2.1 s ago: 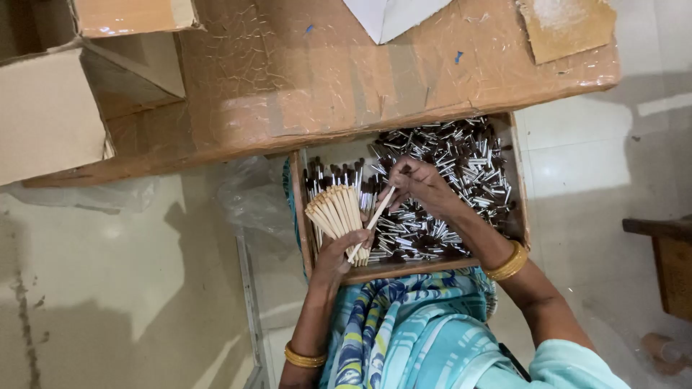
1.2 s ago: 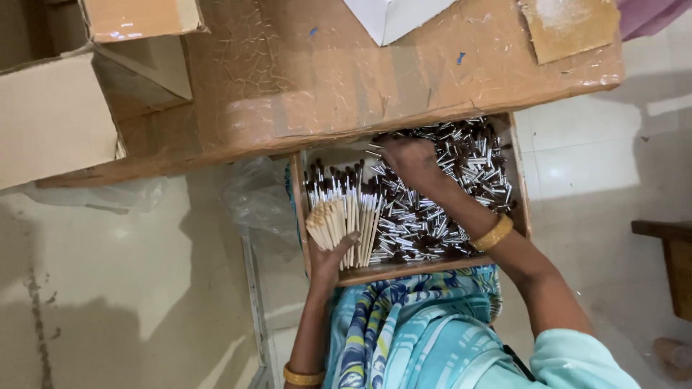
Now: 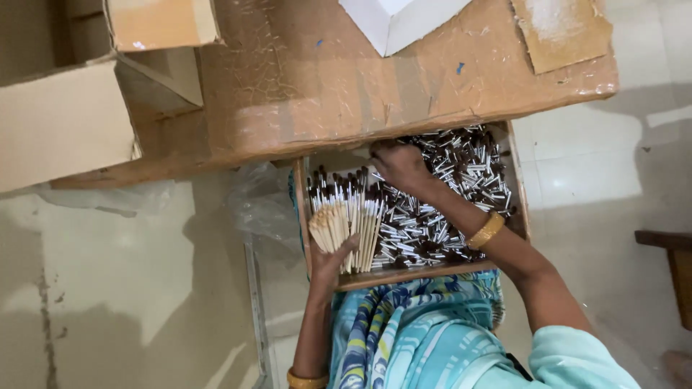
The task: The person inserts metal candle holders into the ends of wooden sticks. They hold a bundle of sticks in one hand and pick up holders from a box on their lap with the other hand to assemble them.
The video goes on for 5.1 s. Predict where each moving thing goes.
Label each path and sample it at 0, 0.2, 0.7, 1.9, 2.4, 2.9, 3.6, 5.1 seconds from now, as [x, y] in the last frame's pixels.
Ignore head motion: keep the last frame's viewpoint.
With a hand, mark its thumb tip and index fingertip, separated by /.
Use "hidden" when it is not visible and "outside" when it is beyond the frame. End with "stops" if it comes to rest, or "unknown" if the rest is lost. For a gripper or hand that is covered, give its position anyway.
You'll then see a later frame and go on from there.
bundle of wooden sticks: [331, 228] [331, 221] [358, 232] hidden hidden [325, 229] [335, 231] [327, 237]
metal holder with dark tip: hidden [376, 177] [382, 192] hidden hidden hidden hidden hidden
metal holder with dark tip: hidden hidden hidden hidden hidden [395, 173] [387, 195] hidden
wooden stick: hidden hidden hidden hidden hidden [353, 225] [363, 239] hidden
left hand: [356, 235]/[347, 224] [358, 232]/[354, 222] [369, 238]/[361, 222] unknown
right hand: [372, 161]/[374, 153] [379, 168]/[374, 172] [377, 191]/[380, 196] [388, 181]/[389, 172] [384, 181]/[387, 171] [392, 177]/[390, 181] [391, 189]/[387, 192] [382, 185]/[379, 172]

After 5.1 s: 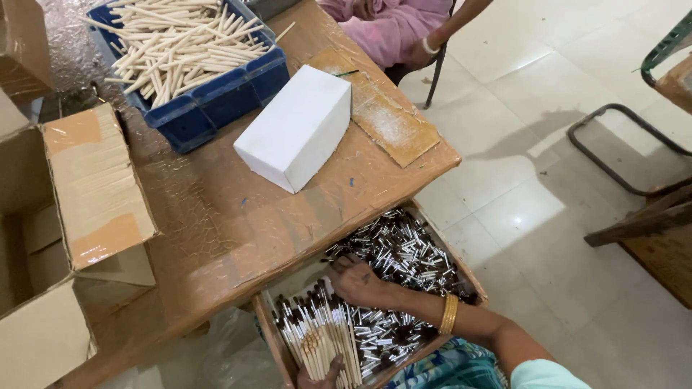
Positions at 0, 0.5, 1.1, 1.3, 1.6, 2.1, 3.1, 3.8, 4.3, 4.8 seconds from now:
bundle of wooden sticks: [317, 351] [308, 348] [313, 340] [314, 341] [311, 340] [314, 338] [322, 336] [340, 336] [324, 345] [322, 335]
metal holder with dark tip: hidden [341, 278] [346, 285] [346, 286] [347, 286] [348, 289] [357, 295] [350, 300] hidden hidden
wooden stick: hidden [330, 335] [341, 335] [342, 337] [339, 338] [343, 339] [351, 331] hidden hidden hidden
left hand: [338, 356]/[326, 346] [334, 351]/[323, 338] [343, 336]/[333, 329] [343, 337]/[326, 328] [341, 336]/[332, 330] [344, 333]/[340, 332] [353, 331]/[335, 324] [344, 342]/[331, 326] [343, 351]/[334, 345] [344, 339]/[334, 332]
right hand: [340, 281]/[332, 271] [341, 284]/[345, 281] [346, 284]/[345, 287] [346, 285]/[345, 288] [348, 281]/[346, 286] [350, 281]/[348, 287] [356, 294]/[356, 298] [351, 308]/[349, 308] [359, 288]/[366, 290] [355, 264]/[357, 263]

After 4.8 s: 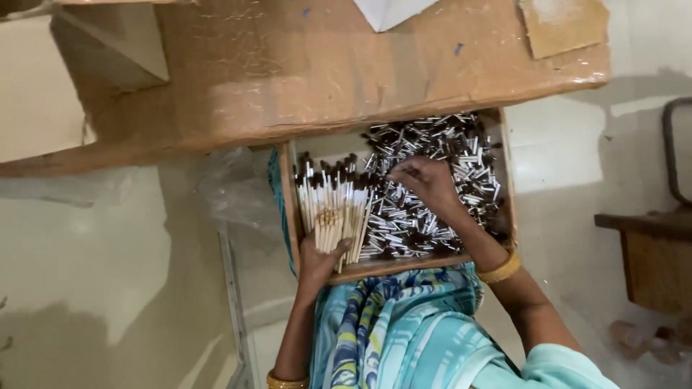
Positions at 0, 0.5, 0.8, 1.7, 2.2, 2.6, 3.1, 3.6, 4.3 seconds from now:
bundle of wooden sticks: [328, 227] [316, 233] [320, 222] [323, 237] [323, 224] [316, 222] [327, 224] [317, 239] [320, 223]
metal holder with dark tip: hidden hidden hidden hidden hidden [358, 161] [369, 191] hidden hidden
right hand: [394, 174]/[395, 174] [378, 153]/[375, 155] [375, 162]/[370, 165] [371, 167]/[359, 156] [363, 162]/[356, 151] [369, 157]/[368, 156] [369, 183]/[370, 186] [361, 178]/[355, 167] [368, 186]/[367, 191]

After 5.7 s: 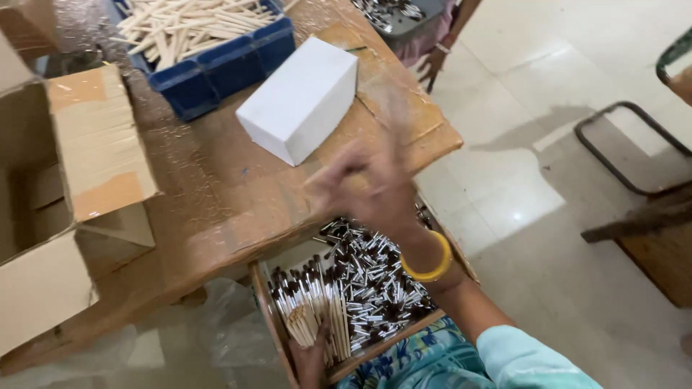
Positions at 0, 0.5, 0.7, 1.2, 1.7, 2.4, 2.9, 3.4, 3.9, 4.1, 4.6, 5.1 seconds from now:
bundle of wooden sticks: [303, 324] [321, 330] [323, 333] [305, 335] [311, 324] [317, 317] [316, 344] [317, 332] [304, 326] [312, 322] [321, 318] [322, 331]
wooden stick: hidden hidden hidden [327, 328] [335, 316] [339, 313] hidden hidden hidden hidden hidden hidden
metal holder with dark tip: hidden hidden hidden hidden hidden hidden hidden hidden [328, 262] [336, 272] [349, 274] hidden
wooden stick: hidden hidden hidden hidden hidden hidden hidden hidden [329, 325] [334, 321] [342, 318] hidden
left hand: [326, 327]/[319, 323] [338, 335]/[331, 330] [342, 338]/[330, 328] [326, 330]/[320, 322] [335, 321]/[332, 314] [341, 321]/[339, 311] [329, 340]/[317, 333] [333, 335]/[323, 327] [329, 321]/[326, 315] [332, 316]/[333, 311] [341, 315]/[342, 309] [337, 331]/[328, 324]
right hand: [337, 177]/[420, 92] [348, 243]/[345, 242] [348, 253]/[345, 250] [336, 251]/[335, 243] [339, 269]/[341, 272] [347, 274]/[350, 276] [341, 261]/[334, 252] [342, 254]/[340, 253] [333, 262]/[326, 257] [338, 264]/[335, 268] [348, 267]/[349, 271] [325, 271]/[338, 270]

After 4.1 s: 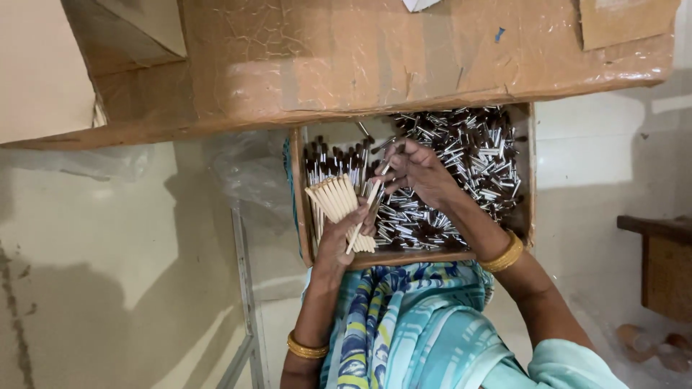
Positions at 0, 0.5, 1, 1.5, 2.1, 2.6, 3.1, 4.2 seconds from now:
bundle of wooden sticks: [338, 205] [350, 206] [343, 216] [330, 209] [338, 210] [375, 234] [358, 230] [365, 224]
metal holder with dark tip: [387, 165] [401, 175] hidden hidden hidden hidden hidden hidden
metal holder with dark tip: hidden hidden hidden [381, 166] [395, 176] [393, 187] hidden hidden
wooden stick: hidden hidden hidden [355, 218] [366, 217] [375, 212] hidden hidden
left hand: [363, 210]/[365, 203] [373, 214]/[375, 206] [359, 223]/[352, 212] [354, 214]/[355, 207] [363, 216]/[364, 209] [380, 234]/[370, 216] [362, 234]/[356, 218] [367, 228]/[360, 214]
right hand: [394, 157]/[387, 159] [405, 167]/[402, 171] [364, 149]/[378, 156] [382, 155]/[377, 158] [399, 168]/[395, 173] [393, 181]/[394, 187] [385, 176]/[390, 171] [380, 177]/[382, 182]

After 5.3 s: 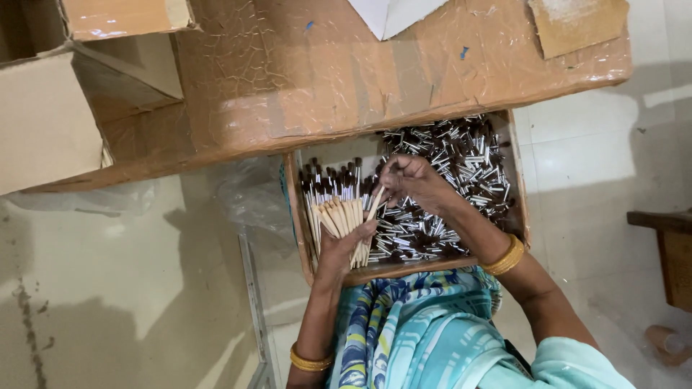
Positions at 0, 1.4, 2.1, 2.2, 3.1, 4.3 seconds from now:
bundle of wooden sticks: [344, 221] [317, 225] [344, 233] [336, 228] [335, 219] [355, 219]
left hand: [370, 224]/[363, 213] [345, 224]/[342, 216] [356, 232]/[348, 219] [352, 234]/[345, 226] [363, 219]/[362, 213] [376, 222]/[380, 213]
right hand: [387, 176]/[385, 178] [373, 150]/[372, 140] [373, 171]/[369, 164] [375, 156]/[369, 146] [390, 173]/[389, 178] [408, 175]/[403, 179]

